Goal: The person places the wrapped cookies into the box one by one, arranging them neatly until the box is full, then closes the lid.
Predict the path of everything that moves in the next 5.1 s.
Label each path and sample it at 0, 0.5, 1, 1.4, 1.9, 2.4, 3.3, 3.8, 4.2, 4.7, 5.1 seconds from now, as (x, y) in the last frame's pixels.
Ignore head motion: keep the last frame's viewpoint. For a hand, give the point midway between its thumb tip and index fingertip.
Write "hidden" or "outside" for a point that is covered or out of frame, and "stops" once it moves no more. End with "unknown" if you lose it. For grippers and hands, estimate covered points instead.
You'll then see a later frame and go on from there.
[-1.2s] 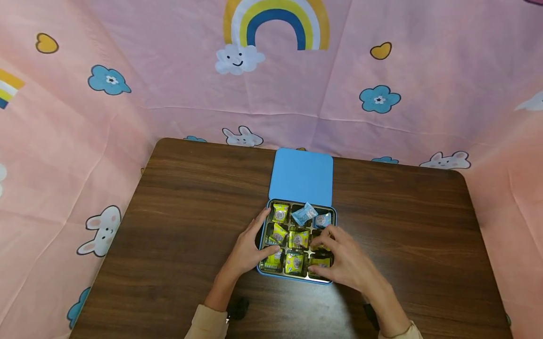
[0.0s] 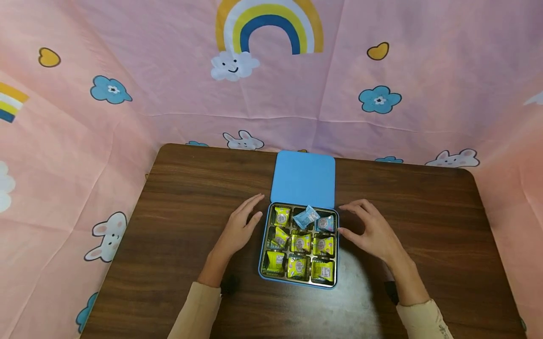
blue square tin lid: (304, 179) (304, 179) (304, 179) (304, 179) (304, 179) (304, 178) (305, 173) (305, 177) (304, 188) (305, 196) (304, 206)
left hand: (254, 204) (255, 199) (261, 198) (265, 196) (266, 195) (268, 193) (268, 189) (267, 193) (266, 205) (266, 212) (263, 226)
right hand: (331, 220) (337, 213) (331, 206) (327, 201) (324, 198) (321, 198) (324, 193) (324, 200) (325, 210) (325, 218) (326, 231)

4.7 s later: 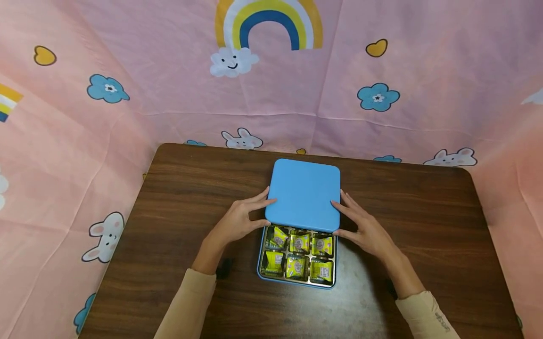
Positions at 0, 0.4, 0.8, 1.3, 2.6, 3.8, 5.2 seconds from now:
blue square tin lid: (304, 194) (302, 205) (301, 213) (299, 225) (299, 242) stops
left hand: (264, 210) (262, 225) (260, 233) (257, 246) (256, 261) (256, 253) (263, 207)
right hand: (324, 217) (325, 229) (324, 238) (323, 251) (322, 270) (324, 261) (325, 214)

